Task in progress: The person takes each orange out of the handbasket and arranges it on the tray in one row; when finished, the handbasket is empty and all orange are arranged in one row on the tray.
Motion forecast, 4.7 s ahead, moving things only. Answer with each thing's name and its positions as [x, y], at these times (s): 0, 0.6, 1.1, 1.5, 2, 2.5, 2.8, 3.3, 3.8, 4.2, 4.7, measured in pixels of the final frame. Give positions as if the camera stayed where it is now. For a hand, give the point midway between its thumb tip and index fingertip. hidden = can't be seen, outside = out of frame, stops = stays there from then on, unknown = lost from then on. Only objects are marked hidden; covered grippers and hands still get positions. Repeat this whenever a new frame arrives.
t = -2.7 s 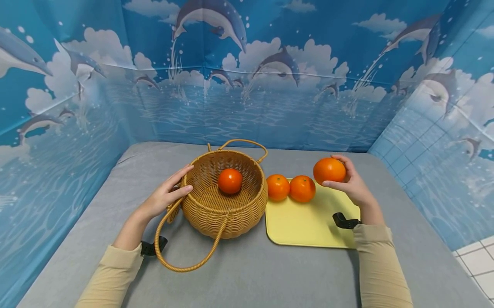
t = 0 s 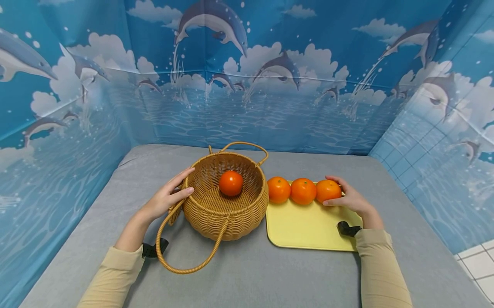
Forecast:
orange: [231, 183] [231, 183] [231, 183] [231, 183] [231, 183] [231, 183] [231, 183] [231, 183] [227, 186] [226, 191] [226, 197]
right hand: [333, 189] [336, 185] [332, 171] [312, 161] [269, 158] [242, 164] [234, 173] [230, 180] [230, 185] [232, 189] [232, 192]

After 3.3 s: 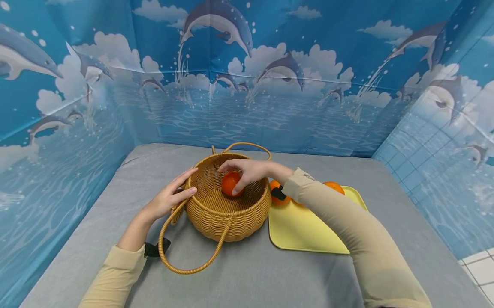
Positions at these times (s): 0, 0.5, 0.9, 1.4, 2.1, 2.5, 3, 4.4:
orange: [232, 185] [230, 187] [228, 191] [229, 197] [228, 197] [226, 193] [228, 187] [348, 179]
right hand: [233, 181] [233, 186] [235, 190] [235, 193] [235, 198] [232, 193] [233, 185] [355, 177]

